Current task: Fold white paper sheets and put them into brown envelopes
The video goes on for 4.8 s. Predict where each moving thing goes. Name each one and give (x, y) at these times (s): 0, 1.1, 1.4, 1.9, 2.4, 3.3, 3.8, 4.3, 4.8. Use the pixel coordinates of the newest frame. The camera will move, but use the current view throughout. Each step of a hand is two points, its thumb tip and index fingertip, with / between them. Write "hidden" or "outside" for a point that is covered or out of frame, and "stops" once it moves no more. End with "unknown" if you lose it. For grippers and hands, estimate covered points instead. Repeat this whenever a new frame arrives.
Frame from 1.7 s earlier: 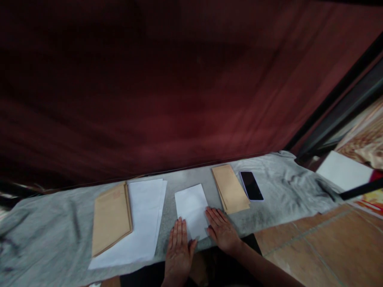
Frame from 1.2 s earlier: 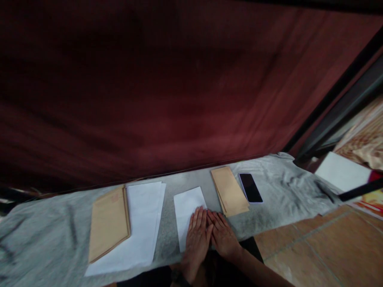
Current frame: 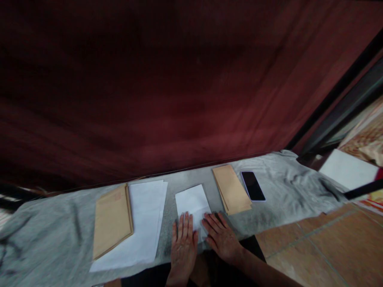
folded white paper sheet: (194, 213) (195, 214) (194, 213) (194, 215) (193, 216) (193, 209) (193, 209) (191, 207) (190, 206)
left hand: (193, 233)/(193, 217) (182, 244)/(190, 225) (178, 245)/(189, 228) (179, 246)/(189, 228) (180, 247)/(188, 229) (174, 229)/(178, 221) (182, 206)/(178, 202) unknown
right hand: (208, 238)/(201, 223) (217, 233)/(206, 223) (219, 230)/(205, 222) (193, 217)/(188, 208) (181, 214)/(177, 203) (208, 209)/(203, 208) (205, 205)/(203, 209) (206, 216)/(201, 205) (204, 217)/(200, 206)

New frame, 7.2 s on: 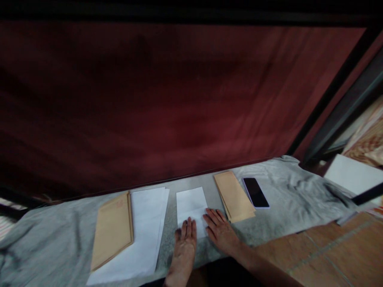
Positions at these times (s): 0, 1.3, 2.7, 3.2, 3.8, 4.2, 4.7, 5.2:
left hand: (186, 240)/(195, 224) (189, 240)/(193, 226) (175, 250)/(183, 234) (207, 221)/(203, 207) (190, 235)/(183, 218) (197, 239)/(199, 222) (187, 241)/(193, 223) (180, 242)/(187, 227)
right hand: (207, 230)/(202, 218) (192, 213)/(188, 203) (213, 236)/(203, 227) (210, 236)/(202, 227) (212, 235)/(203, 226) (211, 235)/(202, 226) (214, 233)/(204, 223) (216, 229)/(203, 223)

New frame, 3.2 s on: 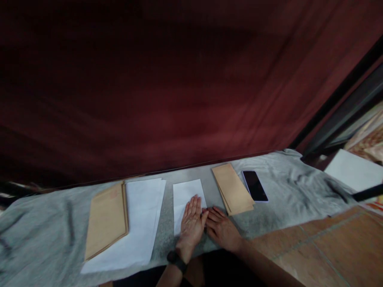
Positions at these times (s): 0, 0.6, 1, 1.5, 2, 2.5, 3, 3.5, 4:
left hand: (204, 213)/(200, 199) (186, 227)/(180, 210) (193, 230)/(195, 214) (183, 232)/(190, 215) (176, 234)/(184, 219) (181, 220)/(173, 205) (183, 224)/(183, 225) (181, 222)/(178, 223) (184, 245)/(186, 227)
right hand: (206, 228)/(199, 219) (209, 228)/(200, 218) (208, 227)/(199, 218) (211, 225)/(201, 215) (213, 222)/(200, 216) (217, 206)/(209, 200) (209, 190)/(207, 180) (218, 227)/(202, 216) (214, 228)/(202, 221)

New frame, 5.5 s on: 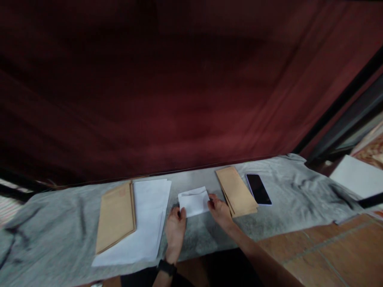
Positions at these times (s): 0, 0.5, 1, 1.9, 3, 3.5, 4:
left hand: (182, 209)/(182, 213) (181, 207)/(180, 208) (182, 205)/(179, 205) (198, 205)/(194, 194) (186, 210)/(188, 195) (189, 209)/(183, 197) (193, 211)/(191, 198)
right hand: (210, 203)/(209, 198) (209, 200)/(208, 195) (206, 199)/(204, 191) (201, 207)/(196, 196) (189, 206)/(189, 195) (203, 202)/(203, 190) (204, 203)/(203, 192)

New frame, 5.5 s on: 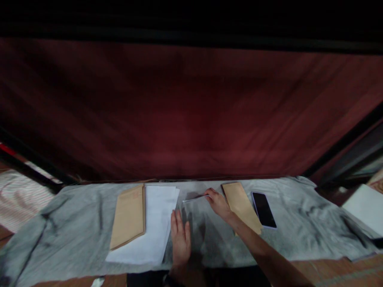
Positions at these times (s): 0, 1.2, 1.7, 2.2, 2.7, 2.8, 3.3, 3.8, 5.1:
folded white paper sheet: (195, 199) (199, 222) (201, 223) stops
left hand: (186, 225)/(178, 212) (194, 230)/(192, 215) (195, 229)/(190, 215) (207, 243)/(202, 225) (201, 245)/(201, 227) (199, 243)/(198, 226) (196, 240)/(195, 224) (199, 228)/(198, 213) (210, 247)/(208, 225)
right hand: (208, 200)/(202, 199) (204, 225)/(204, 212) (210, 227)/(211, 213) (212, 228)/(212, 214) (206, 236)/(203, 222) (208, 237)/(206, 221) (210, 213)/(205, 210) (209, 210)/(205, 209) (213, 234)/(210, 218)

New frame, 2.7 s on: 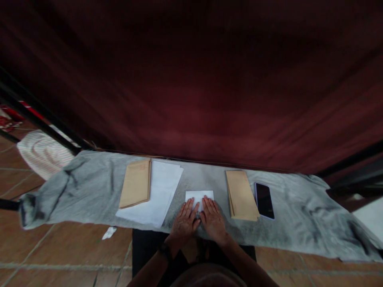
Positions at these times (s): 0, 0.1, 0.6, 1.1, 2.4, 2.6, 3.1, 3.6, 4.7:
left hand: (197, 219)/(199, 204) (196, 217)/(197, 203) (194, 214)/(194, 200) (198, 204)/(198, 192) (206, 222)/(206, 204) (205, 221)/(206, 204) (199, 223)/(199, 204) (194, 219)/(197, 205) (196, 203)/(193, 190)
right hand: (203, 212)/(202, 200) (205, 213)/(204, 200) (210, 194)/(205, 191) (209, 192)/(205, 189) (209, 212)/(209, 198) (205, 215)/(204, 201) (209, 221)/(211, 205) (200, 209)/(197, 198) (207, 205)/(210, 194)

